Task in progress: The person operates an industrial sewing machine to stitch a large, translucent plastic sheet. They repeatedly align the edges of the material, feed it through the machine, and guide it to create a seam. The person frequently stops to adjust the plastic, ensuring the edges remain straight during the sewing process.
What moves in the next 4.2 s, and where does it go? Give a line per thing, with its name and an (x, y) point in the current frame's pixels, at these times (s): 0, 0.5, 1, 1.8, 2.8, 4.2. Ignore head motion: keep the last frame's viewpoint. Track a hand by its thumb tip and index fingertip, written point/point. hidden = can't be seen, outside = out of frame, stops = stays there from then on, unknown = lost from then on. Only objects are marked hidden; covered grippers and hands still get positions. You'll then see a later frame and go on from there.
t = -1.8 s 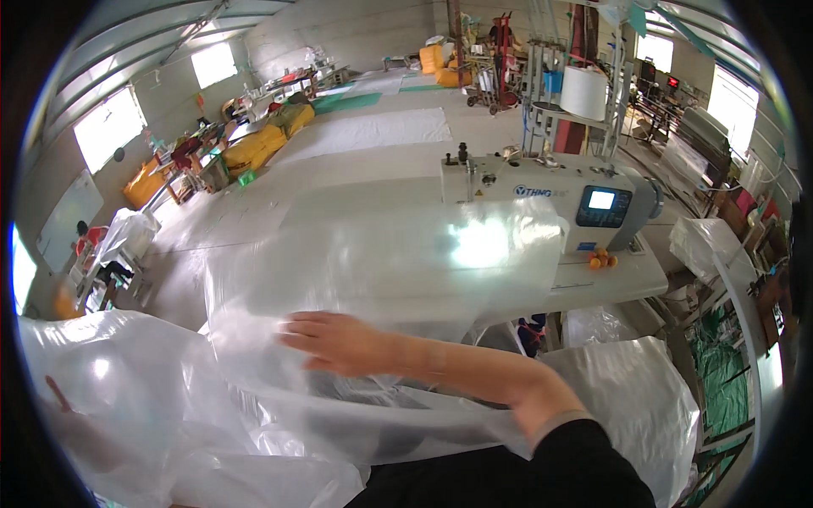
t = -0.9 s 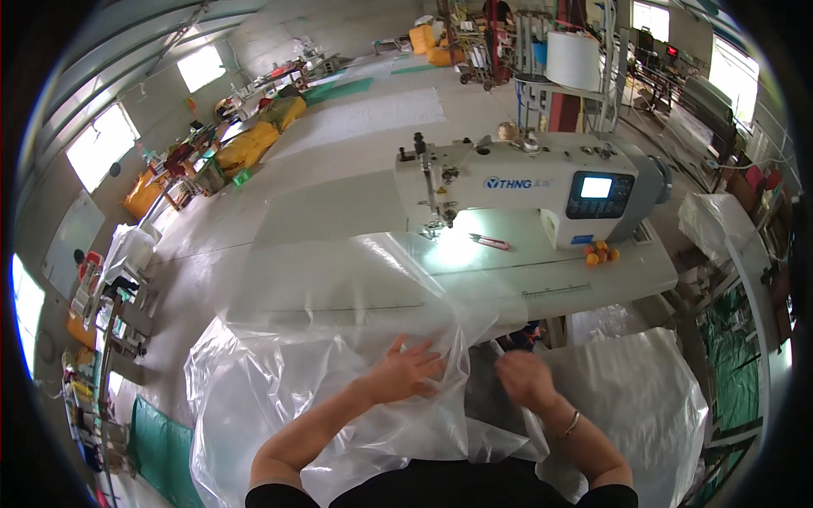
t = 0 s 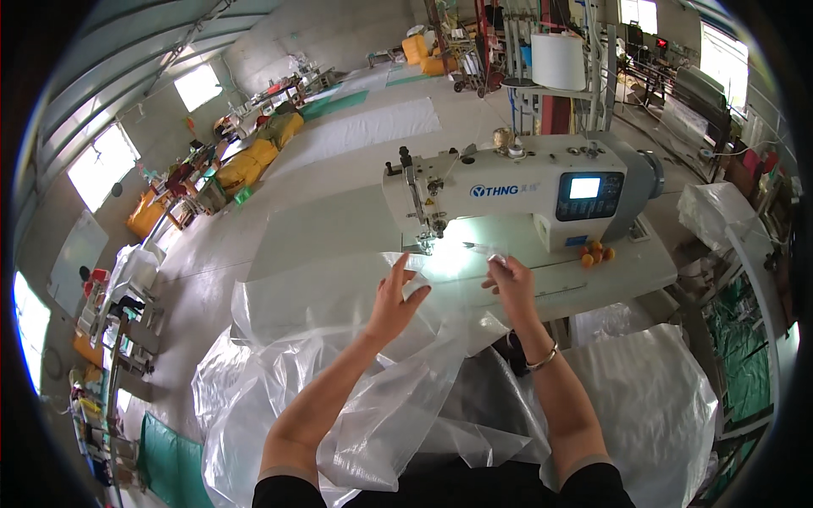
large translucent plastic sheet: (349, 375) (370, 382) (385, 389) (362, 387) (328, 382) (346, 394)
left hand: (428, 293)/(413, 261) (474, 271)/(470, 245) (452, 279)/(450, 275) (337, 198)/(336, 199) (177, 256)/(176, 251) (429, 286)/(426, 298)
right hand: (490, 264)/(488, 263) (476, 267)/(466, 263) (468, 294)/(461, 277) (452, 341)/(447, 323) (438, 335)/(443, 329) (430, 313)/(429, 292)

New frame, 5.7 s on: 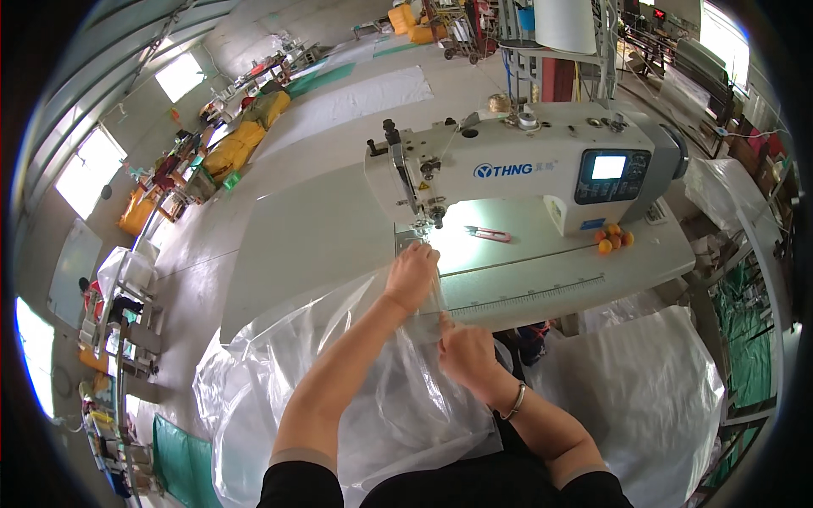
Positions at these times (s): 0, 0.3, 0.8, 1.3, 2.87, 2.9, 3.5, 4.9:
large translucent plastic sheet: (356, 394) (338, 380) (334, 368) (328, 364) (341, 365) (341, 366) (345, 388) (316, 402)
left hand: (435, 266)/(430, 260) (448, 303)/(435, 276) (441, 295)/(428, 259) (439, 290)/(428, 256) (435, 292)/(426, 259) (435, 290)/(425, 258) (414, 471)/(422, 438) (383, 456)/(387, 451)
right hand: (445, 341)/(448, 321) (450, 278)/(442, 269) (442, 254)/(437, 252) (449, 222)/(449, 227) (448, 216)/(451, 216) (447, 217)/(451, 216) (472, 454)/(451, 433) (411, 481)/(427, 477)

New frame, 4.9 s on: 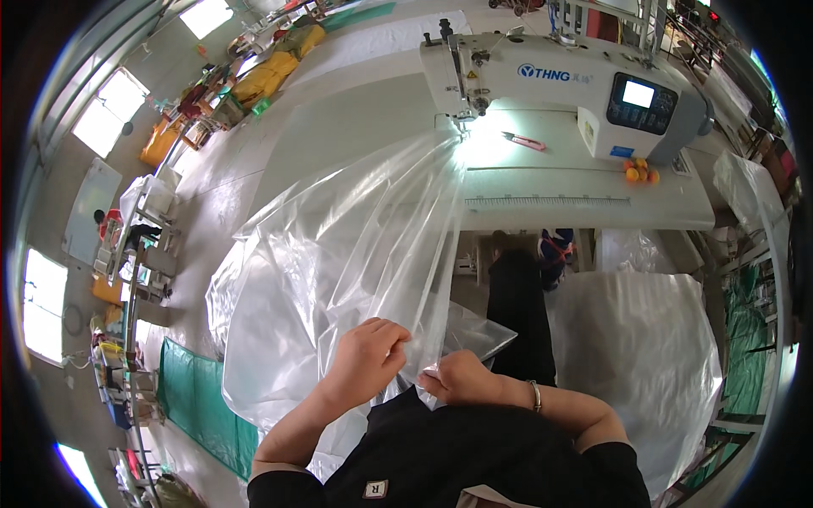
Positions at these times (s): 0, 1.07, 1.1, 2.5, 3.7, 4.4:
large translucent plastic sheet: (337, 279) (313, 354) (312, 354) (312, 313) (339, 260) (351, 207)
left hand: (400, 342)/(405, 336) (462, 315)/(458, 304) (461, 313)/(459, 301) (434, 336)/(434, 326) (420, 333)/(425, 314) (305, 250)/(309, 255)
right hand: (421, 382)/(438, 382) (447, 347)/(459, 349) (446, 344)/(459, 347) (425, 386)/(438, 377) (472, 260)/(475, 236) (467, 190)/(472, 190)

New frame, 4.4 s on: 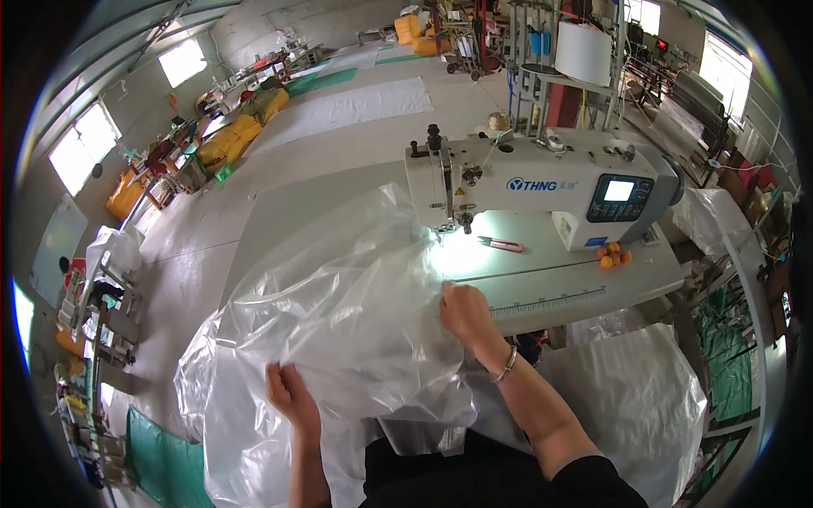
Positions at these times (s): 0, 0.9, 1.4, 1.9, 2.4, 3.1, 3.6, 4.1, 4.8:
large translucent plastic sheet: (330, 324) (324, 347) (318, 351) (347, 353) (339, 348) (318, 342) (310, 362) (313, 371) (292, 417)
left hand: (287, 368)/(291, 373) (348, 421)/(328, 412) (293, 447)/(285, 440) (206, 469)/(209, 458) (228, 471)/(232, 462) (266, 439)/(264, 439) (255, 434)/(254, 429) (422, 440)/(418, 418) (398, 487)/(396, 474)
right hand: (446, 298)/(450, 297) (465, 396)/(472, 365) (399, 375)/(397, 364) (400, 493)/(393, 497) (413, 401)/(395, 381) (408, 495)/(400, 484) (403, 460)/(389, 457) (430, 450)/(424, 444) (518, 450)/(522, 433)

